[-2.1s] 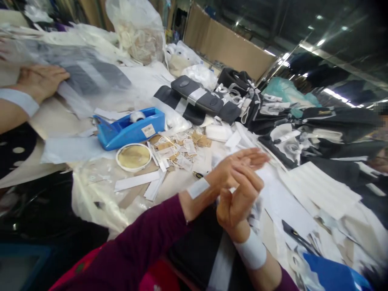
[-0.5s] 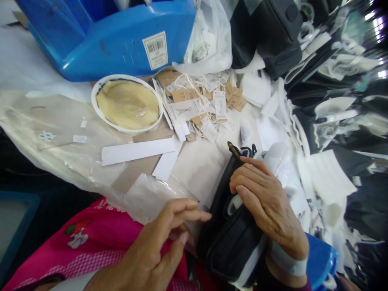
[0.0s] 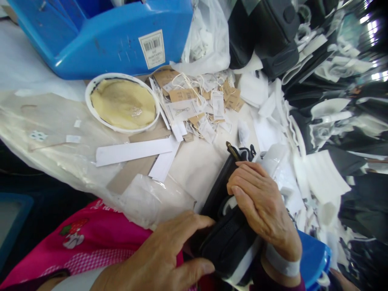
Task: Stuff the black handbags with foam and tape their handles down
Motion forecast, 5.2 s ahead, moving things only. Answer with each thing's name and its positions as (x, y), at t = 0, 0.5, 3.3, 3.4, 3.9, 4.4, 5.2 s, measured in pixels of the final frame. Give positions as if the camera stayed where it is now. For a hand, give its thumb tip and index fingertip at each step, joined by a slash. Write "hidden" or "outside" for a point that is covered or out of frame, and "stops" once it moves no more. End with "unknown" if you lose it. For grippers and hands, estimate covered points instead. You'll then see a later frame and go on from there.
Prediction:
black handbag with wrapped handles: (233, 234) (233, 240) (250, 241) (247, 242) (249, 245) (233, 223) (242, 246)
white foam sheet: hidden hidden (184, 187) (168, 230) (190, 227) (193, 198) (215, 193)
left hand: (212, 266)/(215, 226) (203, 268)/(224, 245) (236, 150)/(246, 118) (205, 201)/(220, 159) (219, 216)/(235, 174) (166, 224)/(193, 202) (217, 202)/(214, 206)
right hand: (235, 188)/(231, 200) (233, 187)/(234, 202) (251, 179)/(246, 199) (261, 182)/(253, 203) (253, 180)/(247, 199) (228, 172)/(226, 185) (238, 174)/(224, 177)

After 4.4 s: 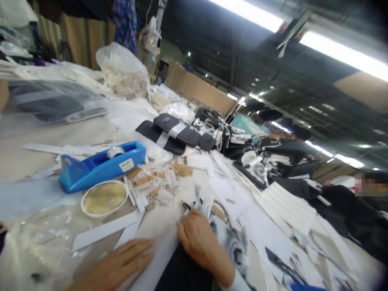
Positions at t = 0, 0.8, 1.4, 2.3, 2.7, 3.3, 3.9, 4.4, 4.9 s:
black handbag with wrapped handles: (188, 271) (189, 285) outside outside outside outside (215, 152) (178, 117) (186, 110)
white foam sheet: (155, 259) (170, 244) hidden hidden hidden hidden hidden hidden hidden
left hand: outside/(153, 261) (172, 253)/(171, 258) (170, 279)/(175, 269) (187, 244)/(179, 234) (204, 252)/(187, 249) (199, 243)/(186, 239) (209, 121)/(199, 125) unknown
right hand: (179, 223)/(182, 236) (177, 219)/(173, 226) (177, 231)/(182, 238) unknown

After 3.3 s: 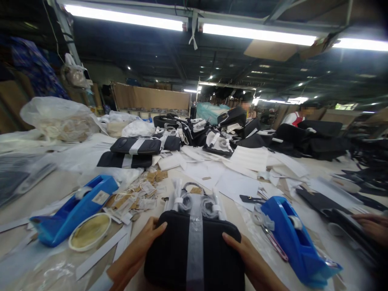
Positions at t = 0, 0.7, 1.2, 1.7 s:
black handbag with wrapped handles: (194, 249) (161, 155) (130, 140) (127, 135)
left hand: (168, 220)/(165, 224) (144, 136)/(143, 141) unknown
right hand: (225, 232)/(217, 227) (182, 148)/(182, 146) (144, 136)/(156, 139) (163, 178)/(167, 169)

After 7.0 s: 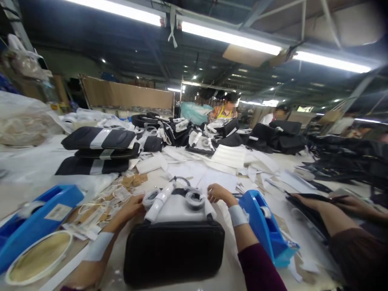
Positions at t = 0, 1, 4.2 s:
left hand: (152, 198)/(154, 198) (138, 202)/(139, 202) (147, 227)/(149, 229)
right hand: (206, 185)/(205, 187) (215, 194)/(214, 190) (208, 198)/(208, 190)

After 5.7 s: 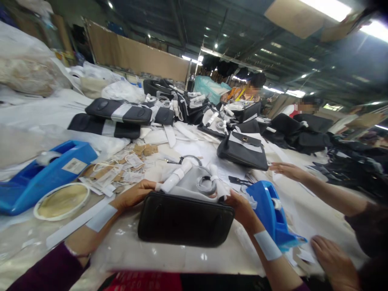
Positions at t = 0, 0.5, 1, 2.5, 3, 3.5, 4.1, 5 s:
black handbag with wrapped handles: (187, 215) (186, 216) (172, 220) (209, 217) (195, 218) (186, 214) (181, 219) (182, 220)
left hand: (159, 195)/(163, 196) (157, 203)/(162, 196) (126, 190)/(138, 195) unknown

